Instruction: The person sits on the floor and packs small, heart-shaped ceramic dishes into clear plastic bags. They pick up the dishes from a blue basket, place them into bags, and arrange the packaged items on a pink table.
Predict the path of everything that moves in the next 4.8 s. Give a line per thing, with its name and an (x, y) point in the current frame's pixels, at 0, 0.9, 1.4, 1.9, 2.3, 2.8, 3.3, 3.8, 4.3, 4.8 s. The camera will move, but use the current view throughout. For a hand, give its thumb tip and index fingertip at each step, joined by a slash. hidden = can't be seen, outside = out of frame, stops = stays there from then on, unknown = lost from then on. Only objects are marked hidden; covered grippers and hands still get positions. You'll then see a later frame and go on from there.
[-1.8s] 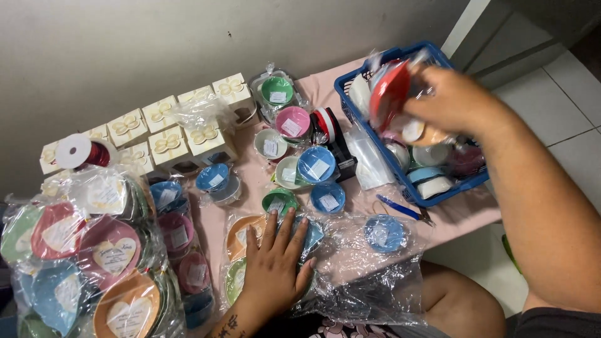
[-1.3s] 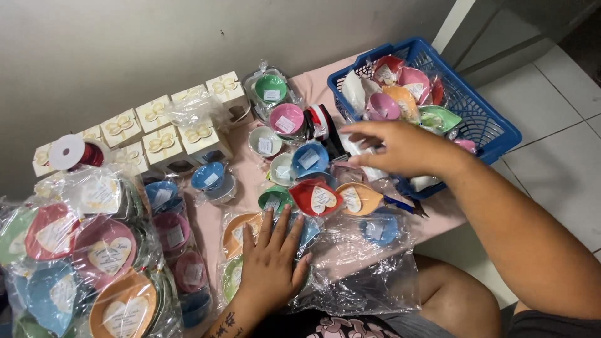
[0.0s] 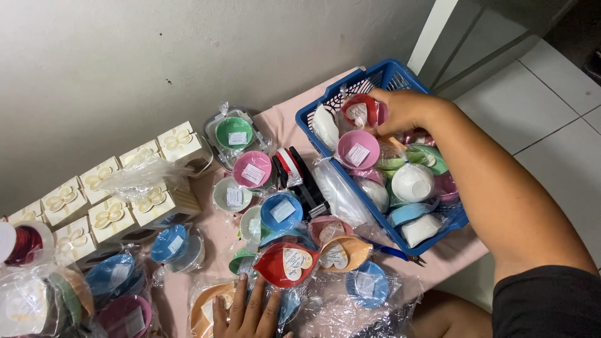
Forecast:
red heart-shaped dish: (360, 111) (389, 65) (305, 207) (304, 236) stops
orange heart-shaped dish: hidden (405, 95) (328, 228) (330, 255) stops
pink heart-shaped dish: hidden (443, 108) (405, 177) (365, 252) stops
bunch of wrapped white and pink dishes: (325, 127) (325, 127) (325, 127) (325, 127) (326, 129) (338, 136) (345, 130) (390, 85) (261, 173) (199, 255)
left hand: (302, 332)/(277, 288) (295, 330)/(279, 285) (294, 330)/(279, 285) (295, 330)/(277, 287) (295, 331)/(278, 285) (299, 331)/(279, 284) (295, 330)/(279, 285) (293, 330)/(278, 285) (294, 334)/(277, 285) outside/(266, 304)
right hand: (367, 141)/(364, 104) (415, 78)/(415, 57) (330, 224)/(326, 197) (340, 146)/(345, 119) (319, 131)/(335, 118) (336, 147)/(353, 145) (346, 141)/(354, 143) (393, 96)/(382, 82) (264, 222)/(260, 179) (228, 286)/(171, 251)

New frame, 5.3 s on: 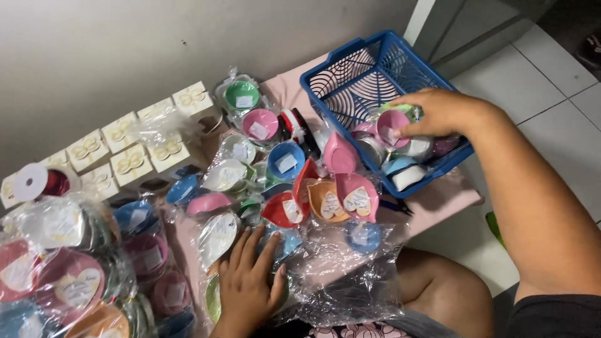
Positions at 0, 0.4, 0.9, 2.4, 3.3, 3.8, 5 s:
green heart-shaped dish stack: (440, 121) (440, 121) (420, 116) (315, 245) outside outside (388, 229)
round pink bowl: (393, 127) (363, 110) (347, 100) stops
left hand: (283, 268)/(278, 235) (282, 264)/(274, 235) (285, 263)/(276, 232) (320, 333)/(273, 246) outside outside (305, 303)/(290, 256)
right hand: (393, 138)/(389, 106) (393, 77)/(383, 99) (429, 128)/(419, 95) (319, 219)/(317, 199) outside outside (383, 238)/(397, 217)

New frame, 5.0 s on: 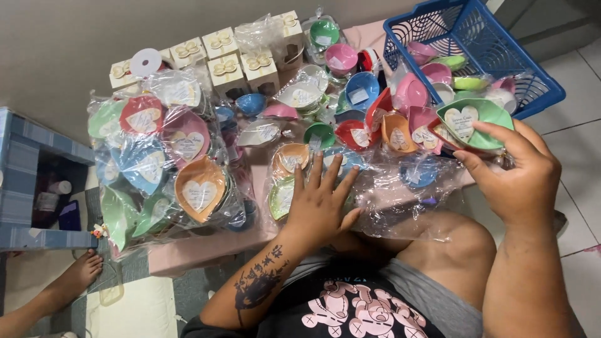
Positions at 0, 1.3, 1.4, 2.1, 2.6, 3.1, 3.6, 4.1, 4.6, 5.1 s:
pink heart-shaped dish: (424, 130) (424, 130) (424, 130) (424, 130) (424, 130) (424, 130) (424, 130) (454, 126) (449, 209) (416, 187)
green heart-shaped dish stack: (475, 124) (425, 211) (420, 203) (383, 183) stops
left hand: (363, 208)/(356, 166) (370, 233)/(374, 229) (374, 234)/(373, 230) (386, 225)/(382, 205) (376, 211)/(377, 174) (377, 205)/(382, 172) (374, 203)/(374, 172) (374, 202)/(374, 172) (372, 204)/(373, 173) (369, 204)/(377, 177)
right hand: (457, 148)/(479, 124) (447, 241)/(428, 213) (434, 231)/(419, 204) (400, 207)/(394, 187) (406, 189)/(406, 179) (407, 200)/(418, 195) (492, 159)/(476, 149) (458, 154)/(460, 136) (469, 228)/(463, 218) (439, 207)/(429, 192)

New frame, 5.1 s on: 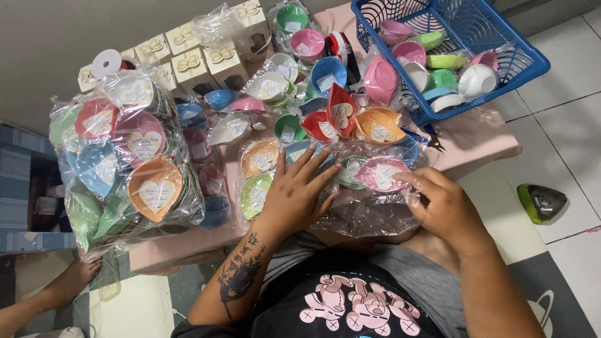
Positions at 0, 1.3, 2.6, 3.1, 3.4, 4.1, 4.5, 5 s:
orange heart-shaped dish: hidden hidden hidden hidden hidden (376, 119) (406, 105) (338, 188)
orange heart-shaped dish: (380, 127) (380, 127) (380, 127) (380, 127) (380, 127) (389, 118) (433, 108) (352, 203)
pink heart-shaped dish: (383, 175) (351, 159) stops
blue-handled cutting pliers: (428, 138) (428, 138) (421, 120) (428, 121) (443, 112) hidden hidden (441, 116)
right hand: (409, 194)/(399, 179) (414, 175)/(427, 136) (425, 131)/(433, 117) (433, 139)/(436, 131) (450, 128)/(455, 115) (394, 117)/(399, 106) (437, 103)/(435, 96) (366, 180)/(367, 163)

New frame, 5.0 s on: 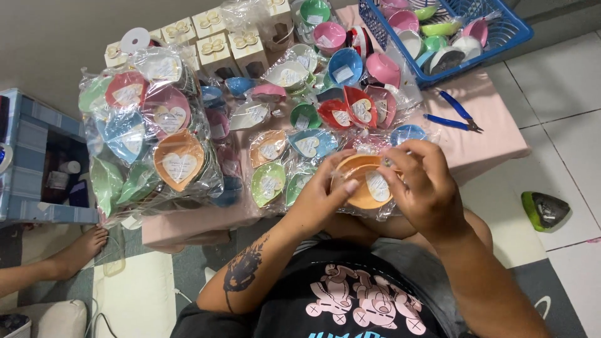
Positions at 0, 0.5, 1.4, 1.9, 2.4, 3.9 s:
orange heart-shaped dish: (355, 171) (355, 186) (366, 214) (378, 206) (388, 200) (383, 188)
orange heart-shaped dish: (368, 184) (366, 198) (376, 228) (474, 185) (408, 188) (399, 174)
left hand: (358, 185)/(354, 151) (359, 211)/(353, 172) (364, 222)/(369, 194) (369, 221)/(364, 178) (354, 203)/(354, 206) (361, 189)/(356, 191)
right hand: (383, 164)/(386, 147) (378, 207)/(391, 187) (369, 246)/(380, 196) (481, 189)/(489, 165) (415, 189)/(409, 177) (402, 171)/(389, 158)

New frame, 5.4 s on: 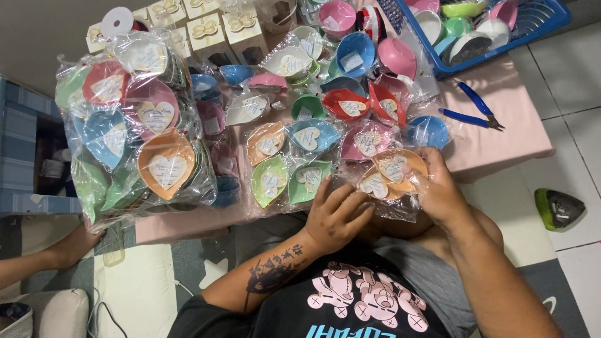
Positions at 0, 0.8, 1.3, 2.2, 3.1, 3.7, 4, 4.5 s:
red heart-shaped dish: (387, 105) (387, 105) (387, 105) (387, 105) (437, 105) (457, 196) (425, 195) (406, 199)
orange heart-shaped dish: (399, 170) (392, 177) (384, 191) (377, 196) (377, 196) (377, 196) (377, 196) hidden
left hand: (371, 206)/(372, 207) (388, 216)/(390, 215) (383, 214)/(382, 217) (391, 223)/(388, 203) (377, 211)/(382, 175) (379, 213)/(386, 178) (382, 212)/(389, 178) (383, 208)/(391, 180)
right hand: (407, 172)/(412, 156) (399, 179)/(404, 158) (389, 190)/(392, 171) (439, 162)/(438, 147) (459, 98)/(448, 84) (463, 183)/(475, 176) (431, 179)/(437, 168) (400, 204)/(413, 177)

